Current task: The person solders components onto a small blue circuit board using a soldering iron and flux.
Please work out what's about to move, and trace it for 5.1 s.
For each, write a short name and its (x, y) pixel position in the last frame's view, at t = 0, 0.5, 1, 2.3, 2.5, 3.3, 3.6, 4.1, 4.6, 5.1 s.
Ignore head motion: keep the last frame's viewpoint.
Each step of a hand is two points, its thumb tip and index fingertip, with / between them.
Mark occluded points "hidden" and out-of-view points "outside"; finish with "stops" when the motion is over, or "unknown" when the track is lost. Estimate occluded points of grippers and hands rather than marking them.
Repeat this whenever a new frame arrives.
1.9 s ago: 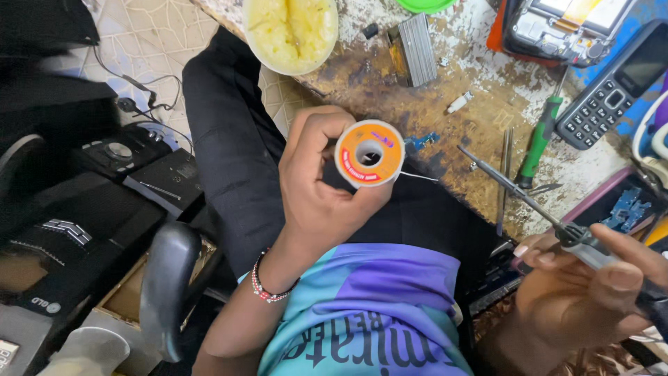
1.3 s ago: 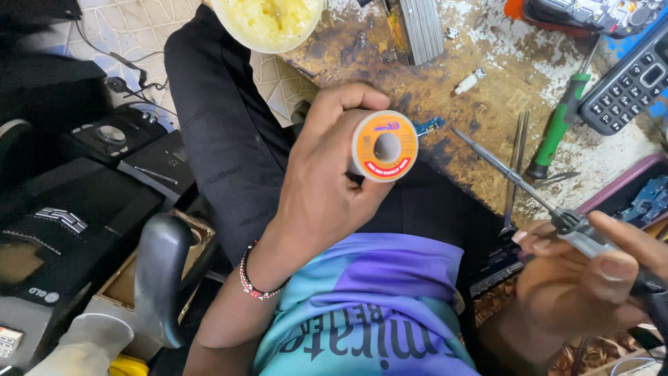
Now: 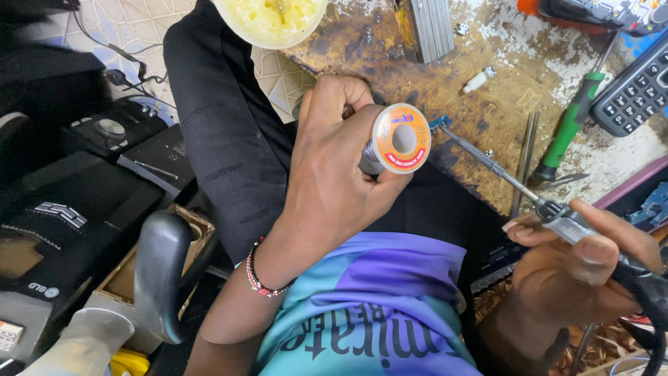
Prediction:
solder wire spool with orange label: (397, 140) (396, 139) (397, 139) (379, 93) stops
small blue circuit board: (438, 123) (438, 123) (438, 123) (438, 123) (424, 127) stops
left hand: (408, 145)/(378, 147) (411, 143)/(378, 146) (410, 145)/(380, 146) (380, 147)/(342, 156) (415, 144)/(376, 180) (419, 141)/(382, 180) (419, 142)/(381, 180) (419, 142)/(391, 181) (420, 141)/(388, 180) (418, 140)/(381, 183)
right hand: (609, 245)/(586, 198) (605, 239)/(588, 200) (608, 242)/(587, 201) (626, 258)/(596, 209) (612, 250)/(596, 208) (601, 243)/(587, 202) (601, 244)/(594, 195) (609, 244)/(591, 201) (614, 252)/(587, 209) (603, 243)/(590, 204)

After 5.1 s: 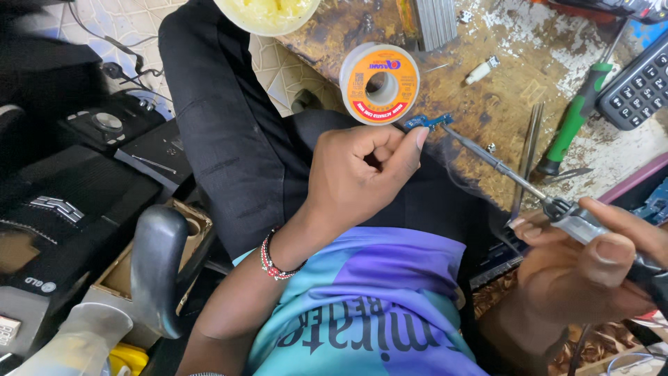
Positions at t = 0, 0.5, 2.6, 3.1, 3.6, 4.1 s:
soldering iron with grey handle: (561, 210) (564, 214) (653, 316) (575, 247) (562, 227) (563, 229)
small blue circuit board: (429, 122) (429, 124) (443, 138) (436, 127) (426, 124) (427, 125)
left hand: (422, 134)/(382, 178) (422, 136)/(388, 171) (428, 148)/(421, 179) (426, 143)/(408, 180) (421, 142)/(418, 173) (421, 141)/(416, 172)
right hand: (611, 240)/(597, 200) (618, 242)/(597, 206) outside (626, 287)/(621, 242) (606, 274)/(616, 225) (605, 273)/(614, 230)

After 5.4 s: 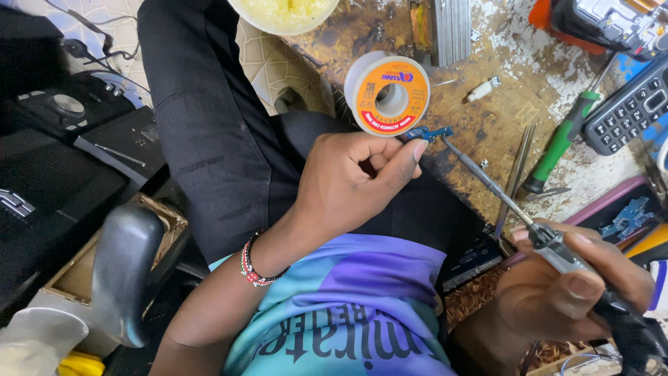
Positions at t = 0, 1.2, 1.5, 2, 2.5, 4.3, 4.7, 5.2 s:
soldering iron with grey handle: (546, 238) (544, 237) (545, 236) (546, 237) (548, 237) outside hidden hidden
left hand: (420, 150)/(412, 178) (419, 149)/(413, 178) (420, 149)/(412, 178) (421, 149)/(412, 178) (421, 149)/(412, 178) (377, 158)/(377, 187) (369, 131)/(373, 149) (371, 134)/(370, 143)
right hand: (581, 279)/(585, 239) (585, 277)/(587, 240) (583, 278)/(585, 238) (587, 279)/(589, 240) (590, 279)/(589, 237) outside unknown

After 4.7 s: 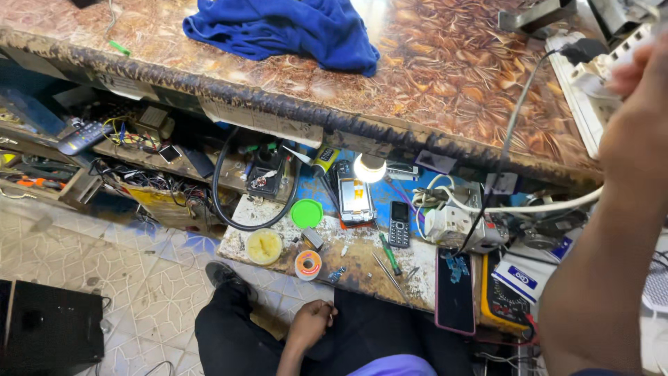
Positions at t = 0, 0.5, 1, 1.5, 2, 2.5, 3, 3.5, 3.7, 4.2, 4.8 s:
small white plug with metal connector: (344, 249) (344, 249) (344, 249) (346, 270) (348, 295) (348, 297) (330, 297) (339, 287) (343, 280) stops
left hand: (327, 306)/(335, 315) (326, 303)/(331, 311) (328, 303)/(331, 310) (320, 296)/(330, 305) (344, 298)/(349, 292) (346, 306)/(347, 296) (332, 301)/(335, 301) (339, 290)/(343, 293) (343, 284)/(346, 288) stops
right hand: outside/(622, 73) (534, 108)/(515, 120) (438, 295)/(421, 287) (345, 255)/(355, 251) (356, 300)/(357, 302) (355, 301)/(360, 312) (344, 268)/(336, 259) (349, 286)/(350, 270) stops

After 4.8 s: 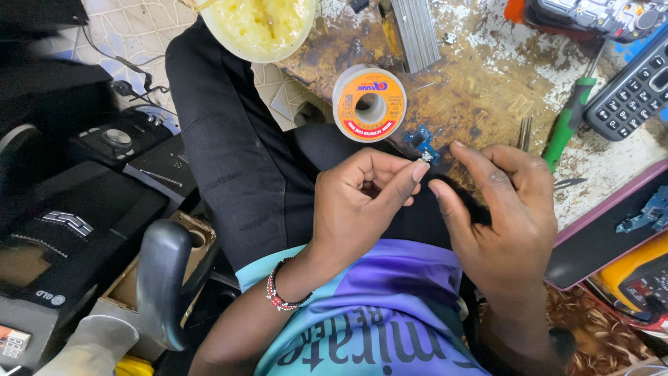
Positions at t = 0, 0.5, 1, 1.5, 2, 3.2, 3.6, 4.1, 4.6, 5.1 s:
soldering iron with grey handle: hidden hidden hidden hidden hidden hidden hidden hidden outside (587, 180)
small white plug with metal connector: (425, 159) (425, 157) (423, 163) (424, 164) (423, 162) (418, 156) (409, 132) (421, 127) (426, 129) (424, 150)
left hand: (420, 169)/(416, 174) (421, 167)/(415, 178) (422, 176)/(422, 197) (421, 176)/(416, 197) (420, 175)/(413, 197) (422, 176)/(388, 210) (414, 173)/(409, 205) (419, 178)/(414, 207) (420, 160)/(391, 188) (413, 164)/(379, 193)
right hand: (440, 180)/(461, 145) (435, 172)/(449, 150) (438, 170)/(448, 149) (438, 168)/(446, 147) (437, 169)/(447, 148) (539, 311)/(557, 292) unknown

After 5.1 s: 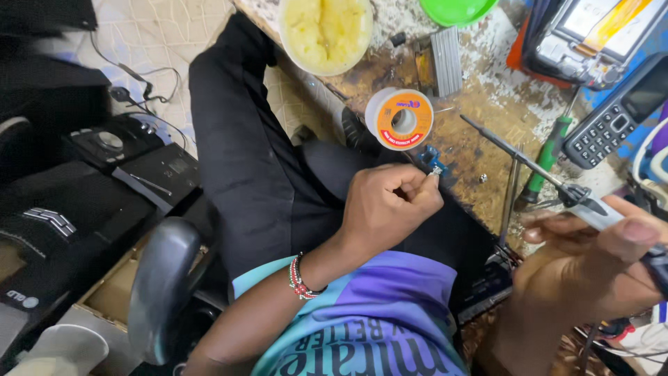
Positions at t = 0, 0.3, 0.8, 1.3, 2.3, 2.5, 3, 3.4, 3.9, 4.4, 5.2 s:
soldering iron with grey handle: (579, 198) (568, 189) (568, 188) (568, 187) (586, 227) (577, 241) (571, 230) (573, 230) (562, 229) stops
right hand: (632, 225)/(597, 211) (618, 210)/(590, 205) (619, 213)/(596, 201) (619, 213)/(595, 198) (645, 272)/(617, 235) (633, 272)/(619, 244) (639, 270)/(607, 233) (636, 271)/(602, 237) (637, 267)/(602, 232) (628, 259)/(597, 226) (631, 269)/(597, 223)

